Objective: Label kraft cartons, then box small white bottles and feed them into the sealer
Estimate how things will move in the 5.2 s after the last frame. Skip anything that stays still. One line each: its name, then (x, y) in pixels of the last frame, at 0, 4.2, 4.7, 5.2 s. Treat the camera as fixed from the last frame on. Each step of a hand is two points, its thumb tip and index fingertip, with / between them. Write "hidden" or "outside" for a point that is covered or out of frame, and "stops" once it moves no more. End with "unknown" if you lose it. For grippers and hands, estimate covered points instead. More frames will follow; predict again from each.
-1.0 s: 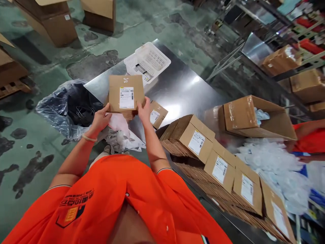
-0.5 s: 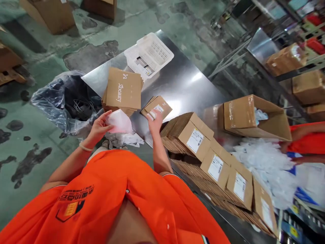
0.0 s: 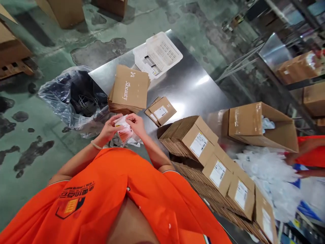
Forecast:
flat kraft carton: (131, 87) (136, 89) (164, 110) (164, 110)
pinkish label backing strip: (123, 127) (122, 116) (119, 118) (113, 124)
left hand: (124, 123)/(122, 116) (121, 110)/(121, 103) (117, 116)/(113, 106) unknown
right hand: (123, 120)/(126, 120) (150, 98)/(151, 98) (126, 126)/(127, 124) (116, 126)/(118, 122)

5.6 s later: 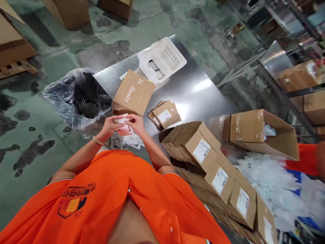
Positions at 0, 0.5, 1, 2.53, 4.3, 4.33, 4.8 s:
flat kraft carton: hidden hidden hidden (134, 93) (172, 112) (172, 113) (172, 116)
pinkish label backing strip: (123, 125) (125, 124) (115, 130) (121, 128) (124, 122) (124, 122) (121, 128)
white printed label: (122, 122) (129, 108) (131, 97) (166, 119) hidden hidden hidden
left hand: (126, 126)/(123, 118) (128, 125)/(125, 122) (115, 123)/(112, 125) (124, 125)/(122, 118) (126, 126)/(125, 120) (126, 128)/(125, 120) (120, 113)/(118, 110)
right hand: (122, 121)/(123, 120) (136, 99)/(134, 101) (125, 92)/(132, 83) (120, 120)/(121, 118) (168, 118)/(171, 116) (165, 117)/(169, 115) (122, 119)/(126, 118)

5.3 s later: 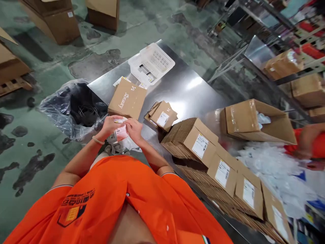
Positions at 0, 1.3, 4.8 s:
flat kraft carton: (128, 98) (147, 103) hidden
pinkish label backing strip: (120, 130) (121, 126) (67, 115)
right hand: (125, 120)/(123, 122) (159, 111)/(156, 111) (111, 143)/(118, 144)

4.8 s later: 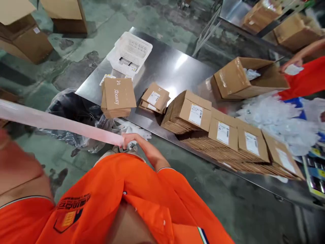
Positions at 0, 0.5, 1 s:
pinkish label backing strip: (63, 123) (110, 139) (112, 151)
right hand: (113, 138)/(120, 137) (122, 142)/(125, 144) (131, 143)/(133, 137)

